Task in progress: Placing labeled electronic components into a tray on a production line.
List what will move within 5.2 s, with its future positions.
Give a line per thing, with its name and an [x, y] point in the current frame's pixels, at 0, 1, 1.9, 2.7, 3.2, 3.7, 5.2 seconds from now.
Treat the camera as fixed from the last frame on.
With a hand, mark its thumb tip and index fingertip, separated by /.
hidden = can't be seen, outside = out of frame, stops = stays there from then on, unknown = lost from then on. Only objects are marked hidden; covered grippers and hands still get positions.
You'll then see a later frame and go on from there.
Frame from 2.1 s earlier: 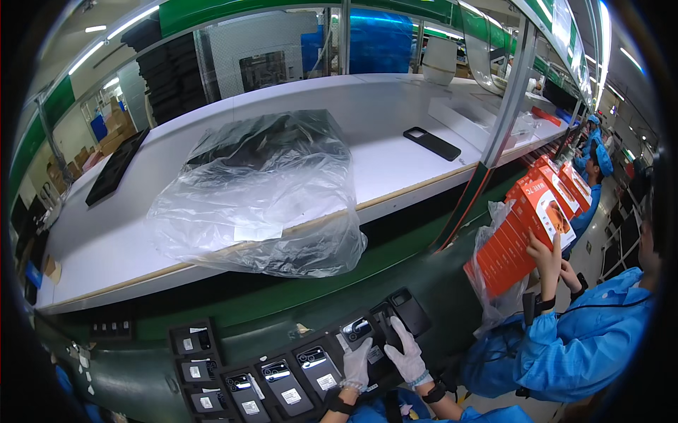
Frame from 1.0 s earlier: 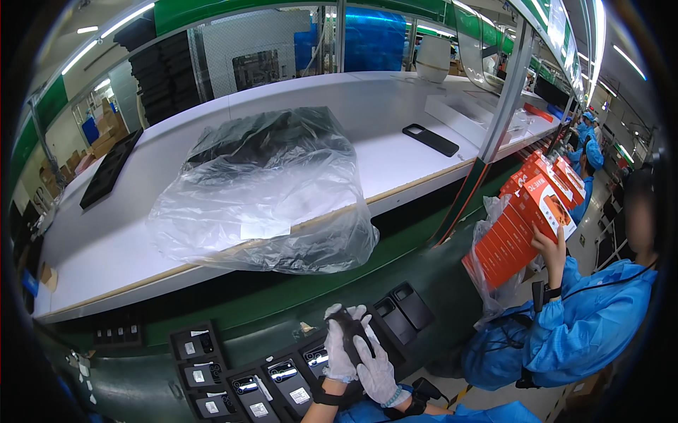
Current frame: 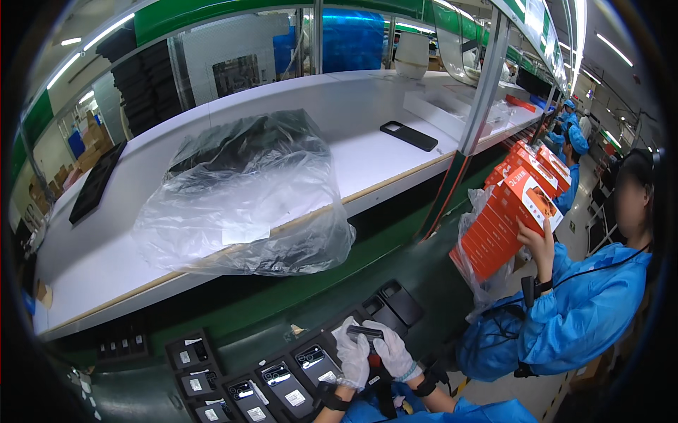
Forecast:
dark smartphone with 7C WAVE screen film: [320, 369] [320, 369] [320, 369] [327, 367] [311, 366] [277, 359] [324, 380]
black phone case: [402, 302] [402, 302] [397, 298] [396, 297] [327, 364] [296, 363] [319, 371]
left hand: [360, 336]/[351, 320] [350, 337]/[350, 329] [340, 330]/[332, 323] [336, 370]/[317, 369] [308, 359]/[319, 351] [255, 349]/[264, 326] [319, 385]/[318, 374]
right hand: [379, 338]/[373, 322] [368, 332]/[368, 327] [394, 311]/[399, 286] [392, 315]/[401, 287] [335, 374]/[341, 350] [303, 382]/[309, 354] [331, 369]/[321, 361]

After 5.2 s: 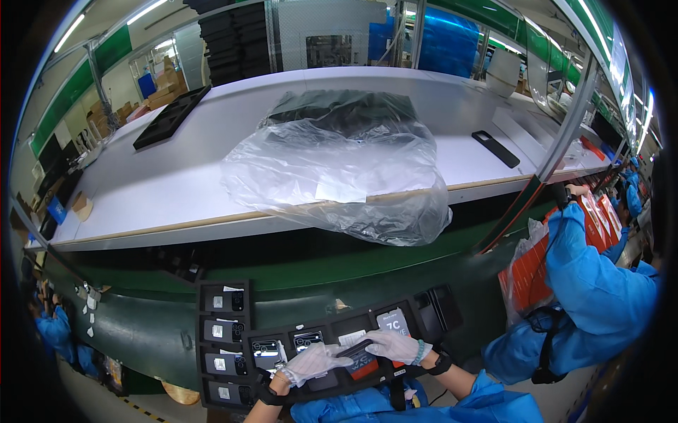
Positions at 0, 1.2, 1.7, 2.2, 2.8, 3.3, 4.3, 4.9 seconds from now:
dark smartphone with 7C WAVE screen film: hidden hidden hidden hidden hidden [223, 354] hidden [220, 393]
black foam tray of phones: [180, 266] [180, 266] [180, 266] [199, 267] [194, 266] [201, 322] [208, 334] [209, 346]
left hand: [347, 363]/[349, 352] [311, 374]/[295, 365] [212, 384]/[202, 384] [219, 395]/[216, 399] [216, 403]/[215, 408] [178, 349]/[194, 344] [230, 355]/[206, 339] [325, 361]/[282, 348]
right hand: [365, 350]/[358, 340] [440, 302]/[453, 287] [251, 283]/[254, 282] [219, 263]/[227, 267] [217, 259]/[220, 261] [216, 364]/[219, 374] [411, 342]/[410, 318] [431, 313]/[446, 295]

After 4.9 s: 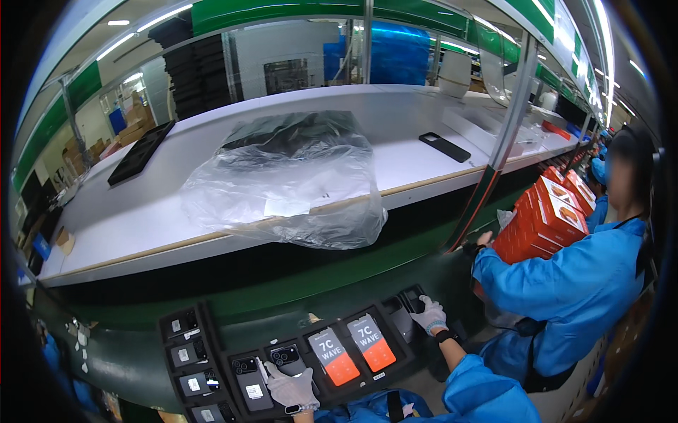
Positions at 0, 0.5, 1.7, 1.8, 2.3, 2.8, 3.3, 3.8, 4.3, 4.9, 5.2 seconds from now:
dark smartphone with 7C WAVE screen film: [290, 368] [289, 376] [270, 357] [267, 356] [283, 371] [294, 376] [293, 376] [295, 389] [286, 370] stops
black phone case: [415, 301] [388, 311] [278, 360] [273, 357] [283, 358] [295, 366] [294, 363] hidden hidden hidden hidden
left hand: [309, 373]/[264, 364] [288, 368]/[282, 361] [245, 351]/[252, 340] [246, 349]/[255, 337] [271, 360]/[271, 345] [291, 375]/[284, 368] [294, 370]/[285, 363] [314, 392]/[303, 393] [296, 369]/[281, 372] [281, 390]/[241, 380] [278, 380]/[246, 379]
right hand: [411, 316]/[423, 297] [387, 330]/[386, 304] [291, 385]/[282, 361] [285, 381]/[276, 355] [289, 363]/[291, 355] [304, 374]/[298, 363] [297, 365]/[293, 353] [310, 390]/[315, 388] [351, 324]/[357, 291] [404, 324]/[407, 302] [409, 320]/[410, 299]

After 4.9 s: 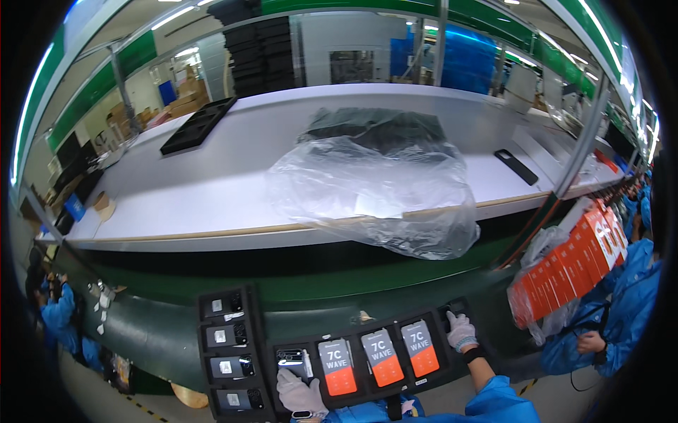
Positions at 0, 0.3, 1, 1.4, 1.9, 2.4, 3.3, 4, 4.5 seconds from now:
dark smartphone with 7C WAVE screen film: [293, 370] [299, 367] [303, 366] [288, 376] [297, 378] [300, 383] [262, 367] [270, 356] [289, 363]
black phone case: [456, 314] [458, 313] [457, 314] [386, 343] [360, 349] [325, 365] [325, 355] [279, 357] [293, 361]
left hand: [316, 384]/[278, 370] [315, 374]/[283, 369] [316, 368]/[292, 369] [288, 370]/[291, 365] [298, 383]/[306, 381] [300, 390]/[307, 387] [279, 371]/[271, 339] [269, 362]/[260, 332] [303, 360]/[290, 341]
right hand: [444, 333]/[451, 312] [449, 329]/[454, 309] [450, 322]/[461, 293] [379, 346]/[381, 313] [356, 361]/[357, 334] [326, 355]/[314, 347] [323, 377]/[323, 348] [295, 385]/[295, 357] [297, 377]/[295, 352]

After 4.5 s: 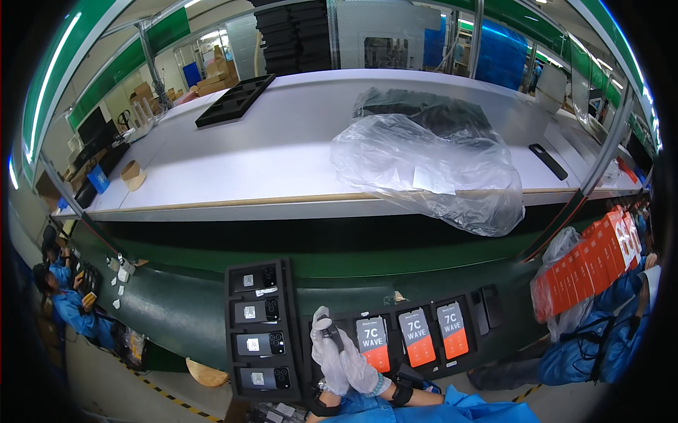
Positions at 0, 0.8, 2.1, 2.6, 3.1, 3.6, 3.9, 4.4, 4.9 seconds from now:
dark smartphone with 7C WAVE screen film: [334, 338] [328, 361] [352, 367] [335, 354] [334, 353] [334, 353] [334, 353] hidden hidden
dark smartphone with 7C WAVE screen film: [264, 378] [264, 378] [264, 378] [264, 378] [264, 378] [268, 381] [251, 384] [364, 362] [459, 330]
black phone case: [334, 337] [323, 348] hidden hidden hidden hidden hidden hidden hidden
black foam tray of phones: [260, 329] [260, 329] [260, 329] [260, 329] [261, 329] [260, 330] [251, 330] [307, 339] [405, 344]
left hand: [346, 336]/[333, 316] [311, 351]/[321, 348] [357, 363]/[344, 359] [329, 348]/[323, 346] [238, 357]/[228, 360] [241, 351]/[235, 357] [225, 351]/[227, 357] [313, 378]/[319, 389] [418, 366]/[432, 375]
right hand: [335, 354]/[334, 328] [327, 352]/[317, 340] [351, 355]/[349, 349] [365, 334]/[365, 305] [353, 354]/[344, 342] [281, 379]/[286, 375] [273, 376]/[284, 376] [362, 327]/[367, 314] [435, 306]/[431, 295]

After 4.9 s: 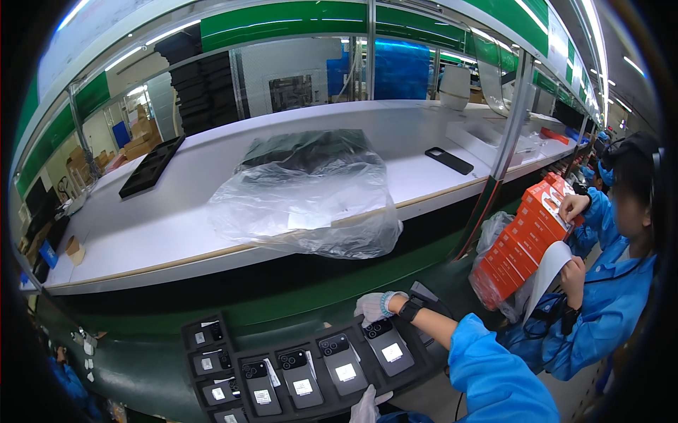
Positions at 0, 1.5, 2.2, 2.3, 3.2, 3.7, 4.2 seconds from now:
dark smartphone with 7C WAVE screen film: [388, 346] [398, 338] [371, 318] [372, 314] [404, 337] stops
black phone case: hidden [433, 301] [374, 330] [374, 332] [387, 330] [387, 344] [386, 343]
black foam tray of phones: [326, 370] [370, 341] stops
left hand: [364, 386]/[384, 391] [389, 336]/[387, 328] [337, 318]/[340, 302] [338, 317]/[340, 302] [384, 326]/[383, 318] [381, 355]/[377, 349] [377, 352]/[371, 347]
right hand: [365, 327]/[360, 317] [432, 315]/[436, 291] [379, 351]/[383, 323] [375, 353]/[377, 325] [394, 337]/[390, 328] [401, 340]/[388, 335] [397, 344]/[387, 341]

